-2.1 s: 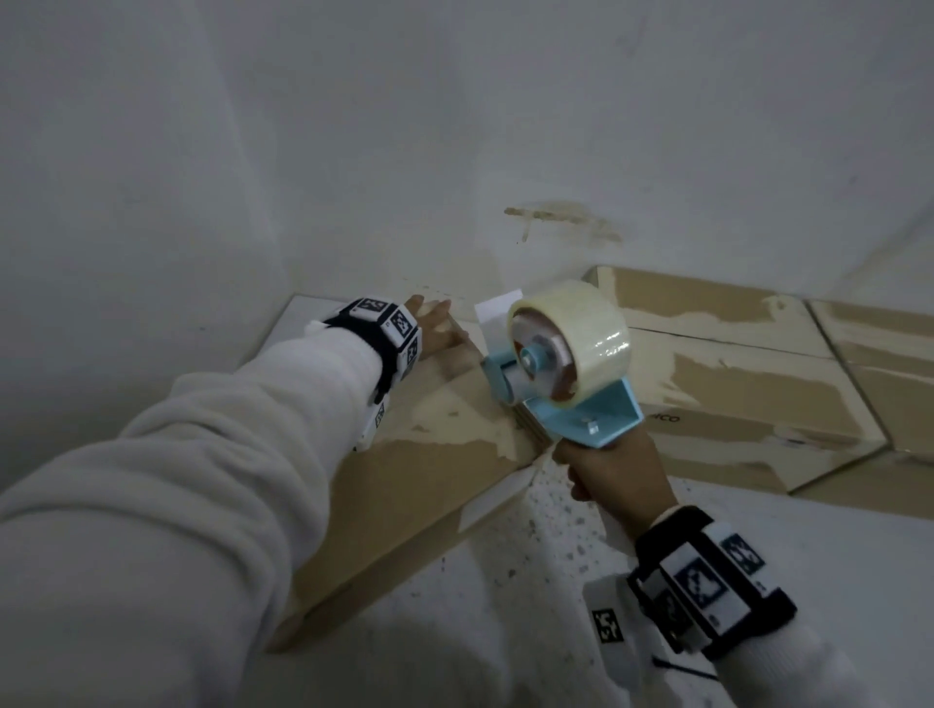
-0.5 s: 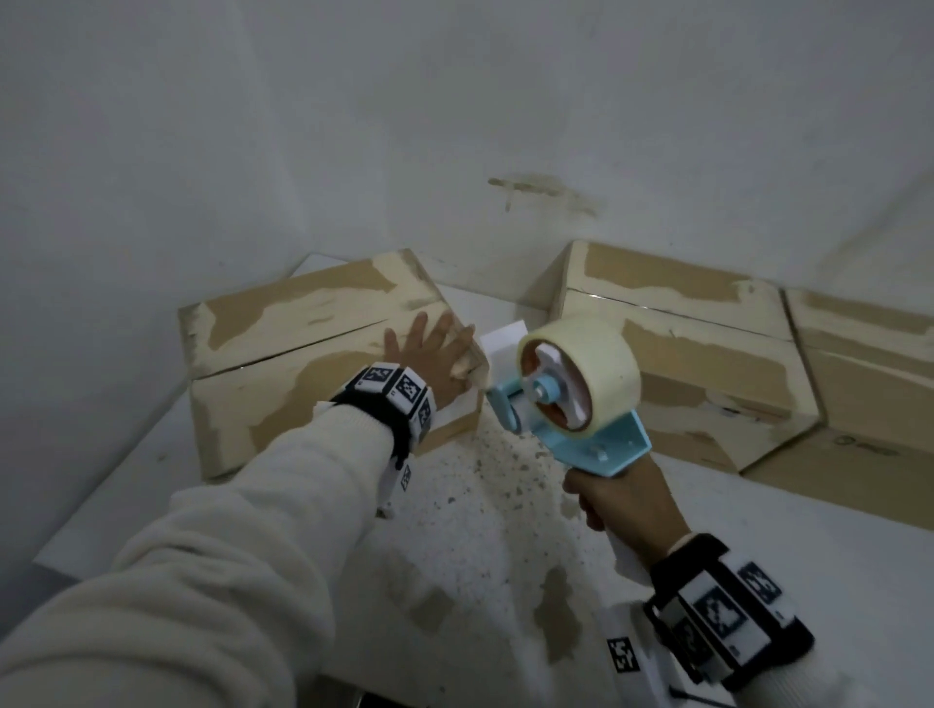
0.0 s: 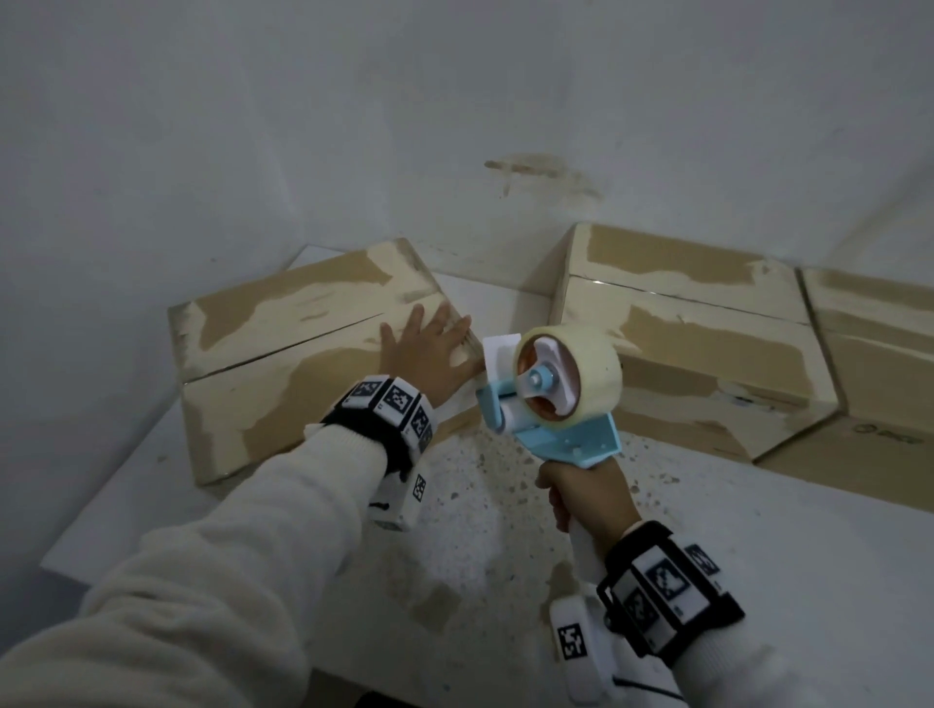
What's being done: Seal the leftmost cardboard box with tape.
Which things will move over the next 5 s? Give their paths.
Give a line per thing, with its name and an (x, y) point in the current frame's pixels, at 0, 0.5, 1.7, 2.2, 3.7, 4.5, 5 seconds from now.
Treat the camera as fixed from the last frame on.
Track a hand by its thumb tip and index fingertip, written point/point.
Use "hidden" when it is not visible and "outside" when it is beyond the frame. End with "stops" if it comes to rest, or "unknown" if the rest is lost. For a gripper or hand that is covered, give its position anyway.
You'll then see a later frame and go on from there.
cardboard box with white label: (318, 361) (316, 364) (363, 350) (363, 343) (361, 375) (381, 370) (380, 368)
blue tape dispenser with tape roll: (553, 396) (545, 387) (538, 535) (546, 539) stops
left hand: (483, 357)/(467, 316) (476, 362)/(462, 323) (509, 405)/(487, 344) (361, 352)/(346, 328) (271, 363)/(270, 298) (272, 272)/(250, 253) (274, 268)/(278, 267)
right hand: (543, 485)/(560, 482) (531, 480)/(546, 469) (594, 513)/(569, 466) (475, 348)/(477, 321) (487, 350)/(483, 320) (488, 278)/(488, 257) (486, 277)/(480, 269)

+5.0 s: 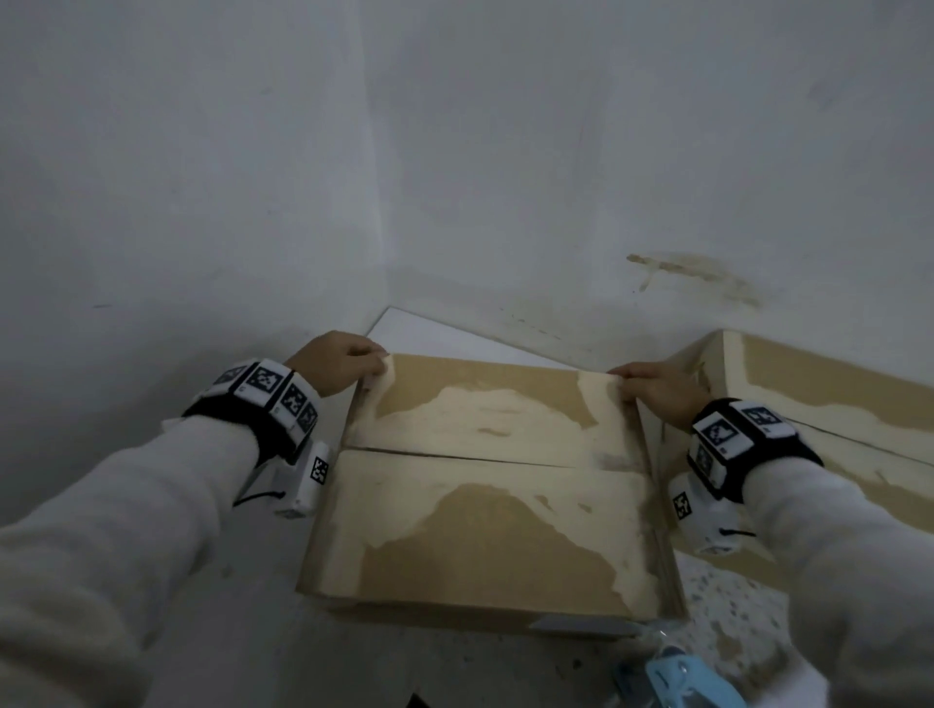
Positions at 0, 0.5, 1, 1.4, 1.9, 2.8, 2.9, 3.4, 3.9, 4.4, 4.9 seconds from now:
cardboard box with white label: (492, 489) (496, 494) (496, 503) (496, 484) (498, 451) (501, 473) (503, 475) (505, 476) stops
left hand: (383, 361)/(382, 354) (380, 380)/(362, 410) (383, 455)/(381, 423) (396, 443)/(382, 408) (378, 419)/(379, 403) (321, 502)/(325, 520) (323, 505)/(322, 522) (334, 483)/(339, 507) (339, 490)/(332, 470) (337, 492)/(337, 477) (361, 456)/(344, 408)
right hand: (623, 390)/(609, 376) (623, 396)/(624, 418) (631, 478)/(619, 482) (634, 469)/(616, 461) (644, 466)/(645, 450) (676, 574)/(657, 535) (670, 565)/(664, 551) (672, 549)/(670, 555) (676, 525)/(689, 528) (681, 536)/(654, 540) (648, 501)/(642, 457)

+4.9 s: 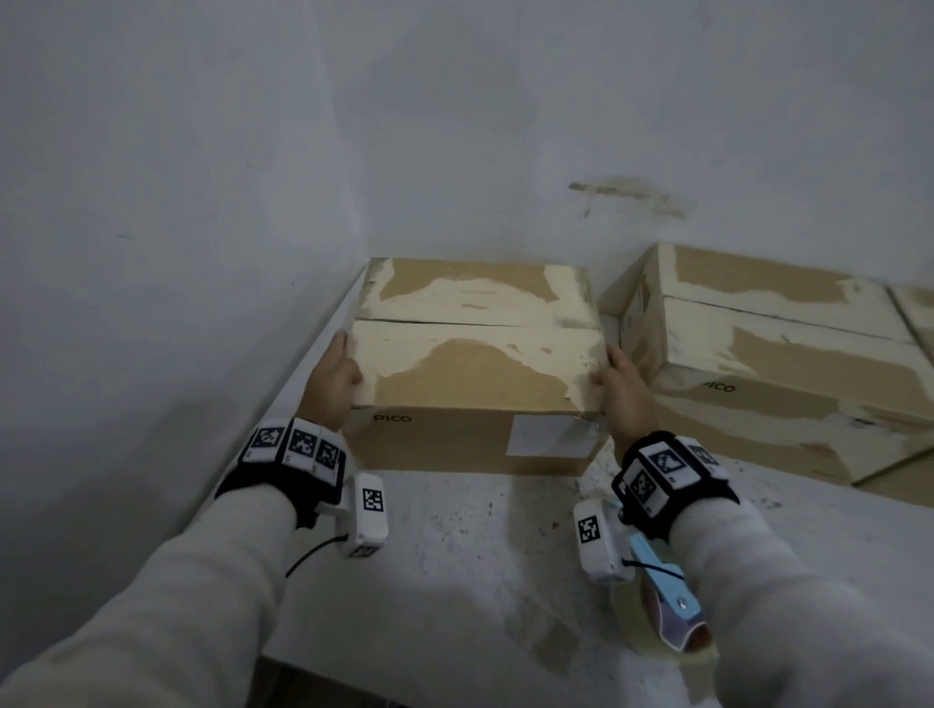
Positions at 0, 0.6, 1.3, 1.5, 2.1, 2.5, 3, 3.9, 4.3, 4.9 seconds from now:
cardboard box with white label: (476, 363) (480, 376) (481, 377) (481, 376) (479, 375) (477, 373) (483, 374) (482, 376) (477, 377) (531, 313)
left hand: (353, 367)/(333, 334) (400, 367)/(358, 331) (396, 337)/(352, 314) (404, 338)/(367, 318) (384, 369)/(368, 346) (451, 353)/(402, 307) (445, 369)/(413, 321) (415, 362)/(370, 328) (449, 429)/(397, 340) (507, 354)/(483, 275)
right hand: (593, 372)/(587, 340) (584, 370)/(605, 351) (579, 344)/(596, 335) (584, 346)/(593, 334) (590, 359)/(593, 352) (509, 352)/(526, 321) (522, 376)/(546, 331) (542, 375)/(583, 337) (517, 429)/(550, 348) (545, 370)/(584, 294)

